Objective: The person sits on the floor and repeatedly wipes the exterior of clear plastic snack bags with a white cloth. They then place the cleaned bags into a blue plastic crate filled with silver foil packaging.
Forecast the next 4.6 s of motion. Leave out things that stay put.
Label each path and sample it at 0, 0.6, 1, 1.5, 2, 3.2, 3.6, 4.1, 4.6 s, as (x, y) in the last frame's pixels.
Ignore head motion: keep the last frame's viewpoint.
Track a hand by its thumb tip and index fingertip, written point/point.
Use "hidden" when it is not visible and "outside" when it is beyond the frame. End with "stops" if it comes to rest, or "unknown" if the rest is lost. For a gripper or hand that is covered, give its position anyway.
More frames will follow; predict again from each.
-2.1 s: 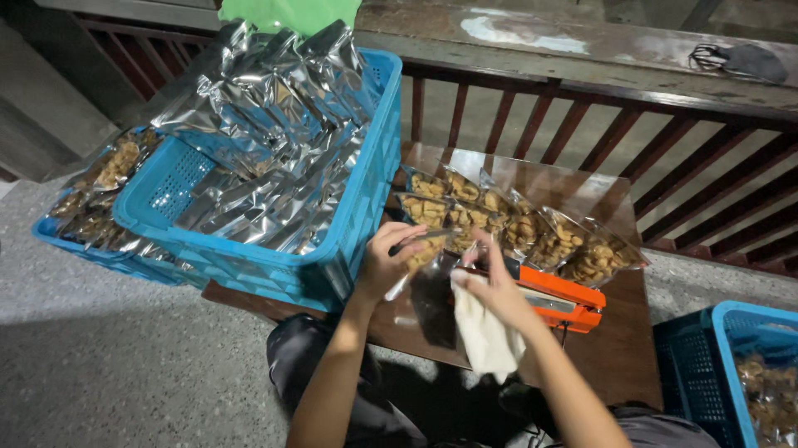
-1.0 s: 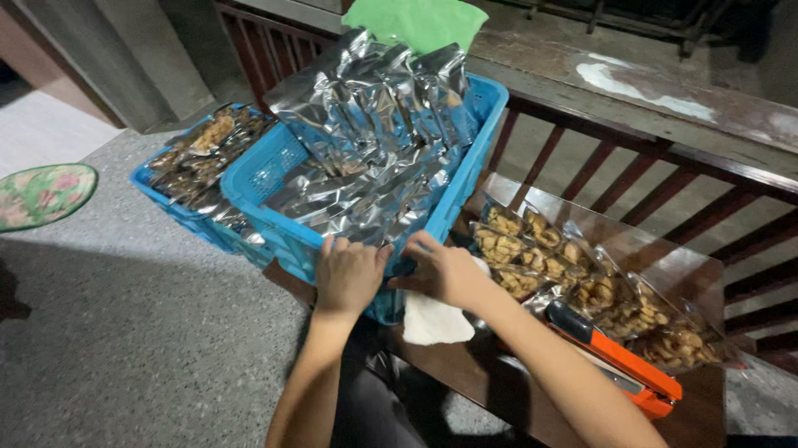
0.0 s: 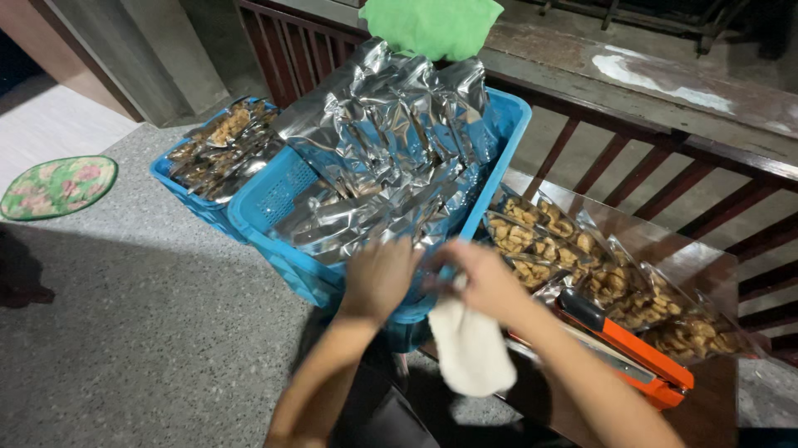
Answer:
white cloth: (470, 348) (468, 184) (499, 166) (475, 167) (470, 168) (695, 383) (657, 372) (658, 374) (669, 373)
clear and foil snack bag: (461, 100) (455, 91) (452, 94) (448, 106) (438, 117) (579, 376) (589, 396) (593, 395) (573, 391)
left hand: (422, 252)/(408, 251) (434, 125)/(433, 117) (431, 130)/(431, 119) (436, 130)/(433, 116) (431, 126)/(414, 118) (577, 278)/(592, 276) (614, 301)/(619, 303) (635, 303)/(616, 305) (596, 299)/(600, 294)
right hand: (431, 287)/(427, 266) (453, 126)/(460, 85) (443, 123)/(453, 82) (446, 127)/(475, 103) (433, 126)/(454, 103) outside/(751, 319) (672, 374)/(664, 347) (634, 373)/(621, 344) (678, 377)/(675, 345)

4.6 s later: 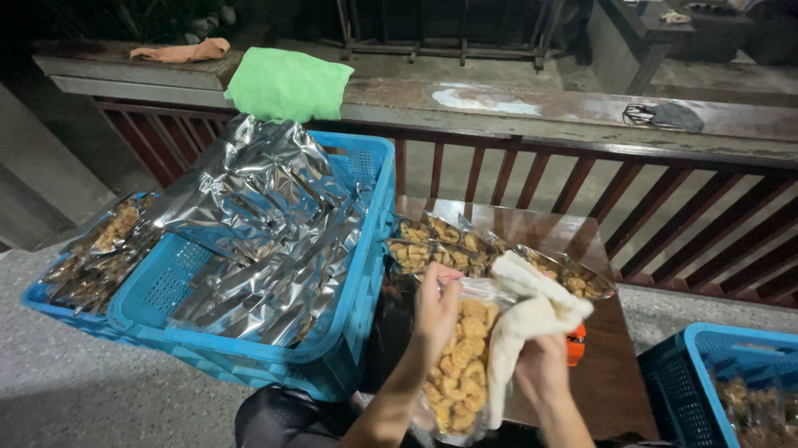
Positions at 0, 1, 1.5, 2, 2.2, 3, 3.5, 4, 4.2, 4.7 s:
white cloth: (526, 317) (520, 295) (529, 306) (510, 336) (507, 323) (502, 343) (503, 319) (491, 327) (504, 339) (499, 358)
clear and foil snack bag: (461, 361) (467, 390) (460, 374) (441, 390) (445, 395) (441, 409) (447, 406) (446, 387) (451, 362) (439, 404)
left hand: (454, 278)/(456, 273) (496, 316)/(502, 277) (485, 298)/(487, 294) (473, 305)/(466, 298) (479, 315)/(469, 305) (483, 320)/(485, 311) (485, 321)/(485, 312) (463, 305)/(471, 301) (451, 305)/(459, 297) (460, 319)/(470, 312)
right hand: (531, 318)/(525, 294) (541, 269)/(538, 255) (533, 337)/(518, 322) (522, 376)/(511, 365) (497, 359)/(494, 325) (501, 357)/(490, 331) (494, 348)/(491, 326) (499, 344)/(497, 328) (514, 340)/(509, 326) (493, 337)/(504, 329)

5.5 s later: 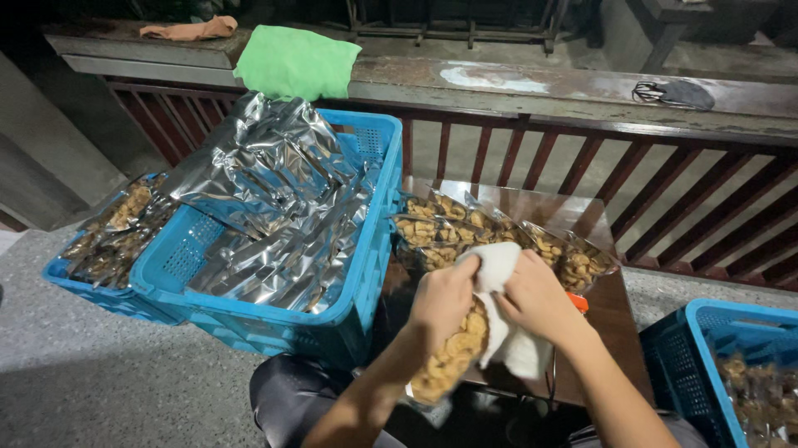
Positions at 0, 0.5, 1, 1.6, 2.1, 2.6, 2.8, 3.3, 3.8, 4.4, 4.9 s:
white cloth: (505, 311) (511, 286) (518, 263) (470, 262) (499, 273) (501, 300) (508, 269) (498, 305) (490, 310) (501, 278) (471, 274)
clear and foil snack bag: (451, 348) (451, 315) (475, 270) (458, 289) (469, 274) (467, 243) (474, 248) (453, 244) (451, 236) (478, 207) (441, 214)
left hand: (461, 269)/(472, 259) (425, 231)/(432, 231) (479, 278)/(451, 246) (453, 315)/(454, 268) (470, 307)/(473, 271) (457, 266)/(471, 259) (481, 279)/(479, 258) (429, 248)/(448, 233) (420, 238)/(442, 221) (450, 215)/(436, 195) (417, 211)/(428, 201)
right hand: (495, 294)/(488, 279) (494, 297)/(485, 289) (498, 291)/(494, 273) (448, 302)/(465, 255) (471, 302)/(493, 268) (486, 318)/(498, 288) (494, 293)/(508, 264) (489, 318)/(502, 291) (501, 297)/(498, 273) (498, 271)/(512, 258) (451, 298)/(450, 272)

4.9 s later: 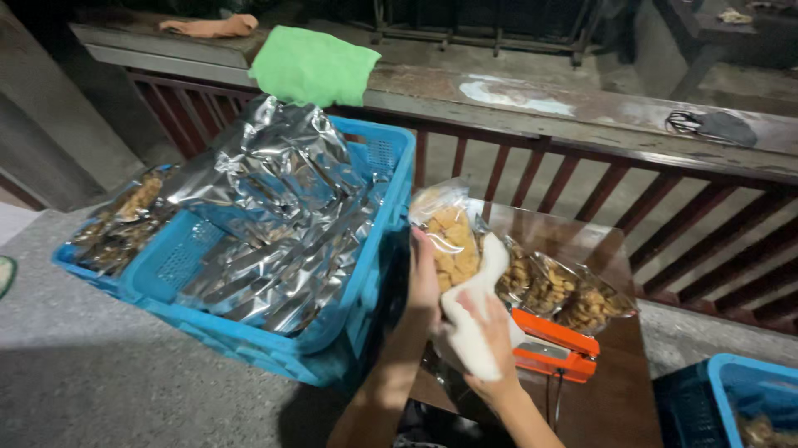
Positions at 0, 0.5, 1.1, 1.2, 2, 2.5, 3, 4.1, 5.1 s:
white cloth: (476, 311) (450, 335) (531, 337) (552, 330) (531, 324) (475, 305) (396, 304) (397, 283) (512, 321)
clear and foil snack bag: (449, 243) (443, 250) (470, 264) (490, 267) (501, 275) hidden hidden hidden hidden
clear and foil snack bag: hidden hidden hidden hidden hidden hidden hidden (278, 236) (423, 354)
left hand: (423, 238)/(437, 227) (436, 268)/(455, 249) (467, 237)/(469, 225) (491, 237)/(491, 214) (481, 263)/(491, 260) (479, 281)/(492, 260) (398, 227)/(411, 217) (279, 178)/(277, 188) (435, 259)/(433, 261)
right hand: (452, 335)/(454, 306) (438, 272)/(482, 223) (531, 308)/(562, 261) (542, 293)/(561, 242) (504, 282)/(510, 264) (503, 293)/(503, 261) (432, 320)/(423, 308) (389, 264)/(380, 248) (490, 288)/(491, 274)

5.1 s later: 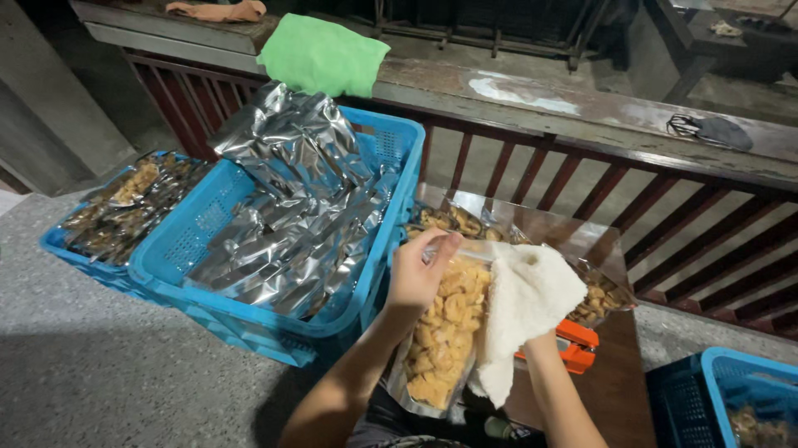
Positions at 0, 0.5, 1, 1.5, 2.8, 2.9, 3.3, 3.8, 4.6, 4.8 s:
white cloth: (524, 305) (512, 298) (459, 309) (470, 305) (480, 304) (491, 306) (513, 290) (483, 320) (486, 328) (487, 315)
clear and foil snack bag: (445, 330) (440, 329) (422, 367) (433, 361) (430, 352) (436, 349) (442, 325) (422, 344) (442, 331) (447, 325)
left hand: (459, 238)/(455, 242) (447, 243)/(442, 244) (473, 268)/(472, 254) (466, 293)/(474, 262) (460, 270)/(477, 259) (459, 266)/(474, 260) (451, 272)/(463, 262) (450, 279)/(448, 282) (461, 258)/(467, 257) (463, 254)/(466, 252)
right hand: (503, 272)/(503, 260) (495, 277)/(491, 261) (485, 293)/(494, 266) (493, 294)/(483, 275) (509, 298)/(502, 279) (523, 289)/(515, 274) (532, 293)/(520, 274) (473, 279)/(483, 275) (493, 291)/(493, 279) (502, 296)/(496, 285)

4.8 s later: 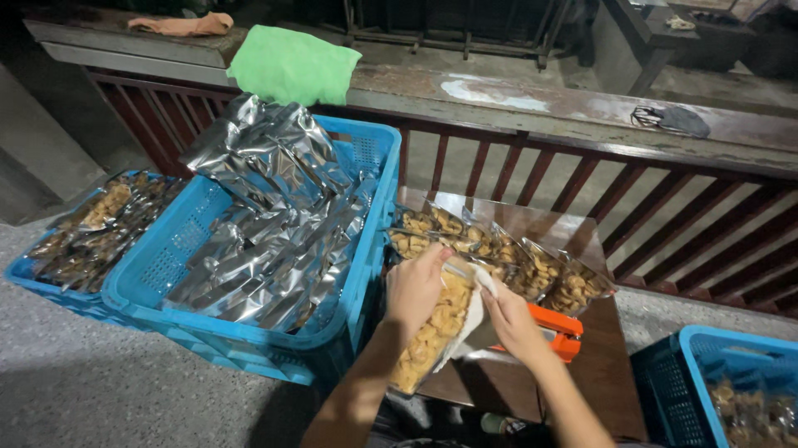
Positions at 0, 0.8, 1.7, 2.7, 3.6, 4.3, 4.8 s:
white cloth: (471, 314) (439, 295) (470, 302) (485, 320) (606, 308) (550, 310) (537, 322)
clear and foil snack bag: (433, 326) (435, 249) (433, 238) (466, 284) (544, 256) (509, 257) (464, 265)
left hand: (443, 255)/(446, 253) (416, 265)/(441, 267) (414, 255)/(422, 245) (482, 314)/(468, 274) (545, 236)/(564, 218) (500, 258)/(504, 234) (446, 263)/(454, 250)
right hand: (484, 294)/(479, 284) (446, 345)/(442, 301) (459, 328)/(494, 286) (485, 278)/(497, 238) (587, 255)/(609, 210) (533, 267)/(523, 241) (476, 270)/(471, 250)

